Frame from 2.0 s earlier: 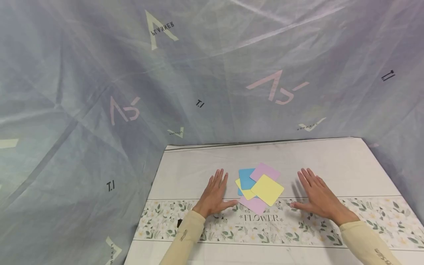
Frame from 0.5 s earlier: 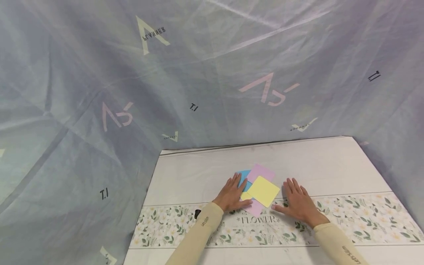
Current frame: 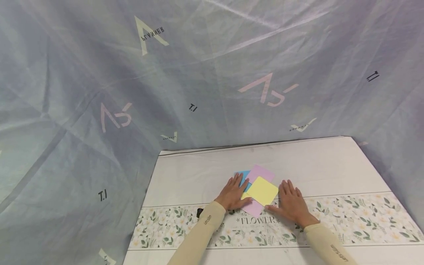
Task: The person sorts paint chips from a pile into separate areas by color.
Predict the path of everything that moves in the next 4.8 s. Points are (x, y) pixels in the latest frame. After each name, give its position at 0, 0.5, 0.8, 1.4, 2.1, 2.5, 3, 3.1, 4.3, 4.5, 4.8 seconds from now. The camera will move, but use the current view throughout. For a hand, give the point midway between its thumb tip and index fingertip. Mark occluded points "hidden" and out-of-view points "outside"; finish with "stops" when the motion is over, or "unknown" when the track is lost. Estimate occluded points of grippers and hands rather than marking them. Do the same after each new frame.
yellow square paint chip: (262, 191) (262, 191) (262, 191) (262, 193) (262, 193) (262, 193) (261, 194) (261, 194) (259, 191) (257, 191) (252, 191)
right hand: (275, 196) (273, 196) (274, 196) (275, 198) (273, 198) (273, 197) (273, 197) (273, 196) (270, 193) (268, 192) (263, 192)

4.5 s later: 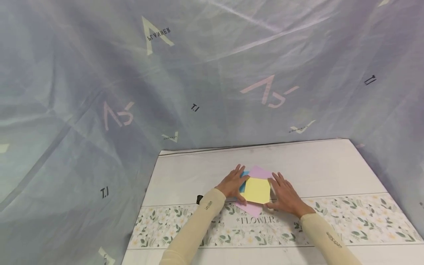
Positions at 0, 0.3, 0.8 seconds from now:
yellow square paint chip: (257, 191) (252, 190) (242, 191)
left hand: (249, 190) (245, 190) (234, 192)
right hand: (268, 192) (263, 191) (251, 191)

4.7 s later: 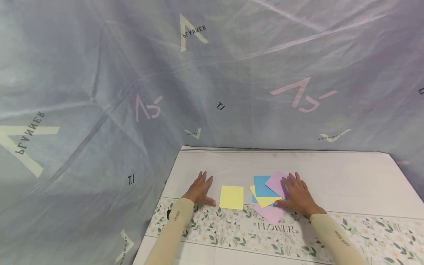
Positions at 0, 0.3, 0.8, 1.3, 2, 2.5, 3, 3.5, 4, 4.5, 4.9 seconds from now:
left hand: (215, 190) (230, 186) (258, 191) unknown
right hand: (281, 191) (291, 191) (294, 192) (292, 192) (292, 192) (292, 190) (291, 190) (289, 190) (287, 191) stops

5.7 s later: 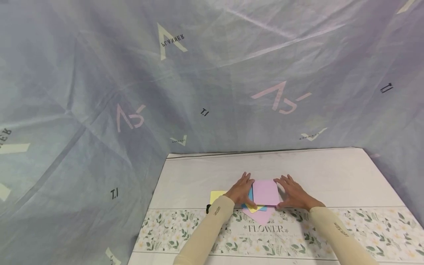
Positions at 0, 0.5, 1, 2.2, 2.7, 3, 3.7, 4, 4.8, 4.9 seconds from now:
pink square paint chip: (266, 193) (274, 194) (279, 195) (293, 198) stops
right hand: (276, 194) (285, 196) (290, 198) (305, 200) (307, 201) (307, 201) (307, 202) (308, 202) (330, 201) (331, 199)

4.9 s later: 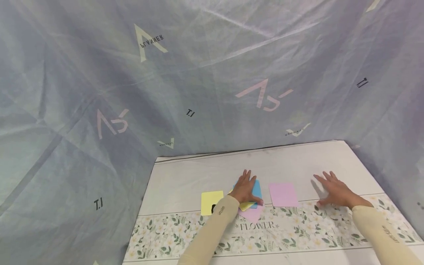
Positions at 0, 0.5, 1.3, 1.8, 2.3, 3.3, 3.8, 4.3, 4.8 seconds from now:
left hand: (260, 190) (250, 188) (240, 190) (241, 191) (241, 191) (241, 192) (241, 193) (241, 192) (245, 194)
right hand: (317, 192) (304, 184) (268, 185) (260, 190) stops

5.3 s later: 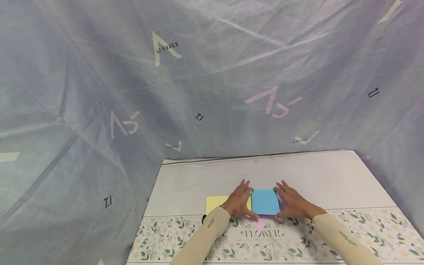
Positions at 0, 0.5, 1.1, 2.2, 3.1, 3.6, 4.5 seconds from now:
blue square paint chip: (265, 202) (271, 207) (277, 215) (287, 232) (290, 240) stops
left hand: (257, 203) (262, 209) (268, 214) (278, 231) (279, 240) (279, 240) (248, 205)
right hand: (276, 203) (281, 208) (288, 214) (297, 232) (300, 241) (301, 240) (338, 217)

